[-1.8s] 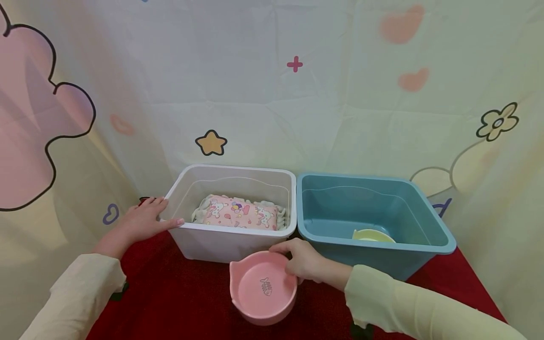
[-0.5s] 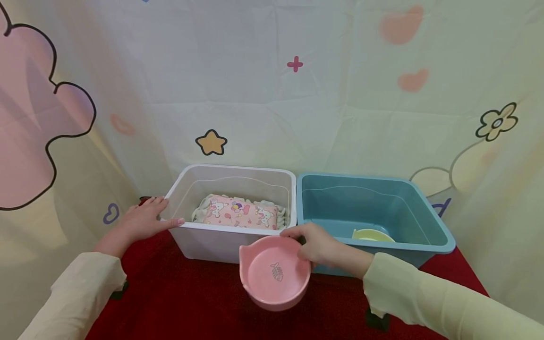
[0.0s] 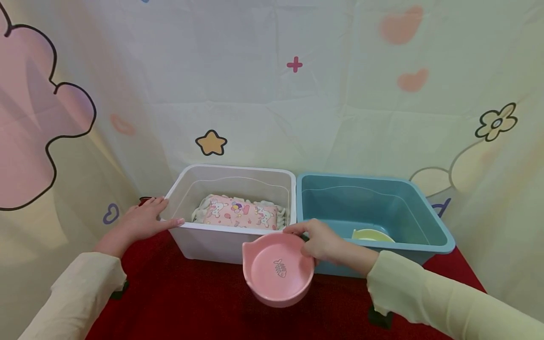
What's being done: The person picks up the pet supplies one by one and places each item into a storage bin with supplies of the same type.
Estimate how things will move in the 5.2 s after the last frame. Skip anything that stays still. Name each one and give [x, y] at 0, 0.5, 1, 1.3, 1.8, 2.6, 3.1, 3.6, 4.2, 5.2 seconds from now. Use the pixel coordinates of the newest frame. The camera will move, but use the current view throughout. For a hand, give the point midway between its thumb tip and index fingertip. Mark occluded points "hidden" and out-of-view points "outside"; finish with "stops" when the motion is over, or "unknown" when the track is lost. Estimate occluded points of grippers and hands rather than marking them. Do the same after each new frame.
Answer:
pink cat-ear pet bowl: [279, 269] [283, 264] [287, 260] [291, 255] [297, 250] [309, 236] [312, 232] [318, 228] [323, 220] [329, 211]
right hand: [296, 238] [300, 234] [304, 229] [307, 225] [313, 221] [324, 209] [327, 207] [332, 203] [337, 197] [342, 190]

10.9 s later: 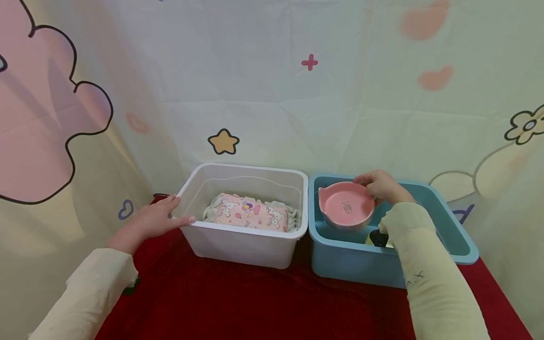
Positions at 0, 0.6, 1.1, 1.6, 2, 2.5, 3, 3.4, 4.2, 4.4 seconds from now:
pink cat-ear pet bowl: [347, 207] [343, 208] [342, 210] [341, 213] [341, 215] [340, 216] [340, 218] [340, 222] stops
right hand: [356, 187] [352, 189] [351, 193] [350, 194] [348, 196] [348, 197] [349, 198] stops

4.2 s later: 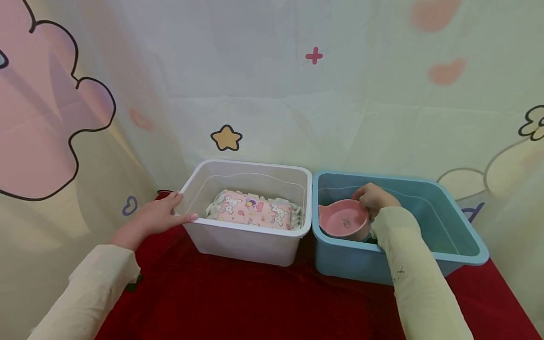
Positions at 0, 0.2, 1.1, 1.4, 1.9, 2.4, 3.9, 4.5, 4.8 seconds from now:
right hand: [354, 200] [354, 200] [351, 202] [350, 204] [349, 205] [348, 205] [345, 207] stops

